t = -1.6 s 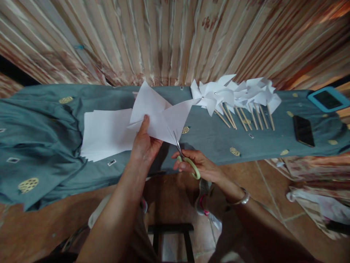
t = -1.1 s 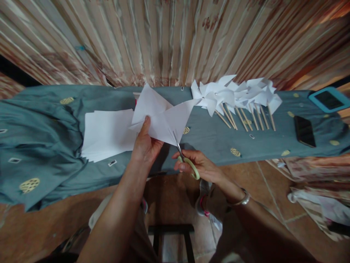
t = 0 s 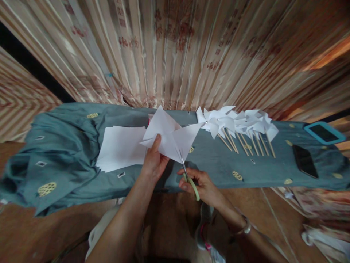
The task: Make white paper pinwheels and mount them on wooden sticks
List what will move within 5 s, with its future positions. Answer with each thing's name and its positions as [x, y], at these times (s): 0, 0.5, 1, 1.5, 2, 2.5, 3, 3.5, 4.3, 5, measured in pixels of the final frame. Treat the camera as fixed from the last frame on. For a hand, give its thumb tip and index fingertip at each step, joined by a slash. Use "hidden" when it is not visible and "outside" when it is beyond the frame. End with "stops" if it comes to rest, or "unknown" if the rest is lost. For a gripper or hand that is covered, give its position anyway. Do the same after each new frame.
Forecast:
white paper square with diagonal cuts: [171, 135] [171, 135] [170, 135] [173, 138] [174, 137] [176, 140] [178, 141] stops
left hand: [160, 136]/[161, 131] [160, 135]/[160, 130] [159, 135]/[158, 131] [164, 137]/[165, 134] [164, 137]/[165, 134] [166, 139]/[168, 137] [169, 141]/[170, 138] [169, 141]/[171, 140] stops
right hand: [179, 185]/[177, 177] [178, 186]/[178, 178] [178, 184]/[178, 178] [179, 183]/[178, 176] [179, 181]/[178, 174] [179, 181]/[178, 173] [179, 178]/[184, 180] [180, 177]/[183, 180] [179, 179]/[182, 179] [180, 180]/[180, 178]

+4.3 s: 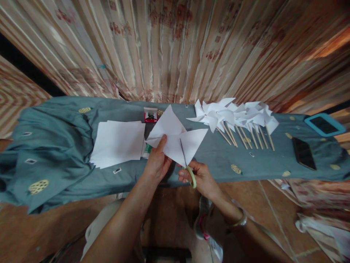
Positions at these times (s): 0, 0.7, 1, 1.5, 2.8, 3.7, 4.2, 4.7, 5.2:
white paper square with diagonal cuts: [176, 135] [176, 137] [168, 135] [185, 146] [183, 156] stops
green-handled scissors: [187, 166] [187, 166] [194, 173] [221, 157] [229, 152] stops
green and white glue stick: [148, 148] [148, 148] [148, 148] [148, 148] [148, 148] [143, 137] [158, 133] [182, 134] [189, 133]
white glue stick cap: hidden hidden hidden [152, 135] [152, 135] [157, 122] [159, 118] [177, 123] [174, 130]
thin wooden stick: hidden hidden hidden [160, 134] [160, 134] [180, 142] [185, 148] [200, 137] [195, 136]
left hand: [166, 136]/[169, 134] [166, 136]/[170, 135] [161, 133]/[161, 128] [176, 143]/[176, 138] [168, 157]/[172, 145] [152, 138]/[149, 126] [158, 131]/[157, 125] [173, 130]/[178, 130] [185, 138]/[180, 130]
right hand: [176, 174]/[180, 173] [176, 175]/[178, 173] [189, 184]/[187, 181] [212, 162]/[216, 157] [200, 152]/[196, 146] [170, 142]/[169, 138] [185, 147]/[187, 142] [197, 139]/[195, 138] [186, 146]/[184, 142]

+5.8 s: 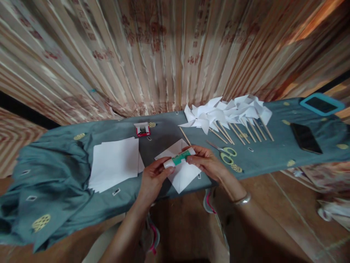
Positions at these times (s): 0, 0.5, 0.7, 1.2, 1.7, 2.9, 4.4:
green and white glue stick: [180, 158] [193, 148] [194, 149] [189, 154] [185, 157] stops
white glue stick cap: [169, 164] [158, 168] [164, 178] hidden hidden hidden hidden
left hand: [176, 168]/[172, 159] [167, 170]/[166, 164] [170, 175]/[174, 170] [179, 176]/[180, 170] stops
right hand: [186, 159]/[184, 151] [194, 147]/[194, 145] [194, 150]/[196, 143] [190, 157]/[188, 147] [186, 162]/[182, 152] [179, 161]/[183, 155] [182, 161]/[184, 155]

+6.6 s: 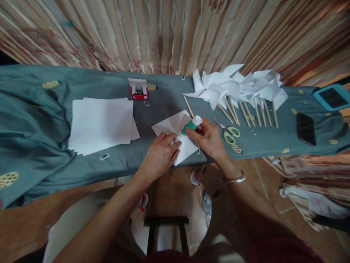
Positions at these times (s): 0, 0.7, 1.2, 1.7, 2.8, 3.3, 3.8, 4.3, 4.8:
green and white glue stick: [190, 126] [188, 129] [205, 118] [186, 124] [163, 128] [140, 127] [142, 121] [143, 126] [143, 126]
white glue stick cap: hidden hidden hidden [166, 131] [149, 116] [142, 113] [147, 113] [150, 115] [150, 115]
left hand: [179, 149]/[180, 146] [179, 150]/[179, 146] [175, 142]/[181, 133] [165, 125]/[172, 121] [158, 117]/[160, 118] [148, 115]/[144, 118] [154, 118]/[148, 104] [179, 164]/[181, 146] [180, 164]/[181, 148]
right hand: [186, 131]/[189, 129] [184, 135]/[184, 130] [204, 116]/[205, 119] [188, 125]/[188, 122] [168, 130]/[161, 133] [192, 127]/[187, 123] [204, 127]/[199, 120] [184, 161]/[181, 147] [189, 154]/[183, 151]

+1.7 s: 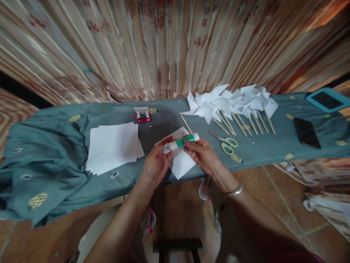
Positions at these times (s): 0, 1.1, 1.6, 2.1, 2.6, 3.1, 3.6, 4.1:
green and white glue stick: [184, 141] [164, 146] [146, 147] [147, 141] [148, 145] stops
white glue stick cap: [167, 148] [152, 138] [147, 134] [150, 134] [153, 136] stops
left hand: [166, 144]/[171, 139] [159, 139]/[161, 139] [152, 136]/[148, 138] [156, 137]/[151, 126] [182, 178]/[182, 160] [183, 177]/[182, 162] [180, 164]/[182, 160] [179, 165]/[184, 158]
right hand: [185, 143]/[185, 139] [168, 149]/[163, 151] [191, 143]/[186, 139] [202, 141]/[197, 135] [187, 175]/[183, 161] [190, 168]/[184, 165] [188, 160]/[186, 152] [186, 159]/[186, 149]

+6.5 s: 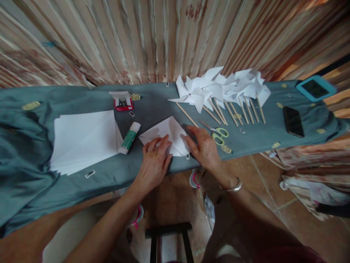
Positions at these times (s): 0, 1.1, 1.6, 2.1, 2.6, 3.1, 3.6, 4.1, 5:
white paper square with diagonal cuts: [167, 140] [166, 142] [167, 142] [167, 143] [173, 144] stops
left hand: [169, 154]/[171, 138] [153, 160]/[155, 150] [161, 164]/[154, 143] [159, 170]/[162, 158] [160, 168]/[163, 153] [155, 154]/[165, 142] [155, 154]/[171, 148] [160, 152]/[174, 148] [157, 151]/[171, 145]
right hand: [184, 138]/[184, 130] [183, 136]/[181, 126] [188, 135]/[187, 128] [181, 134]/[180, 123] unknown

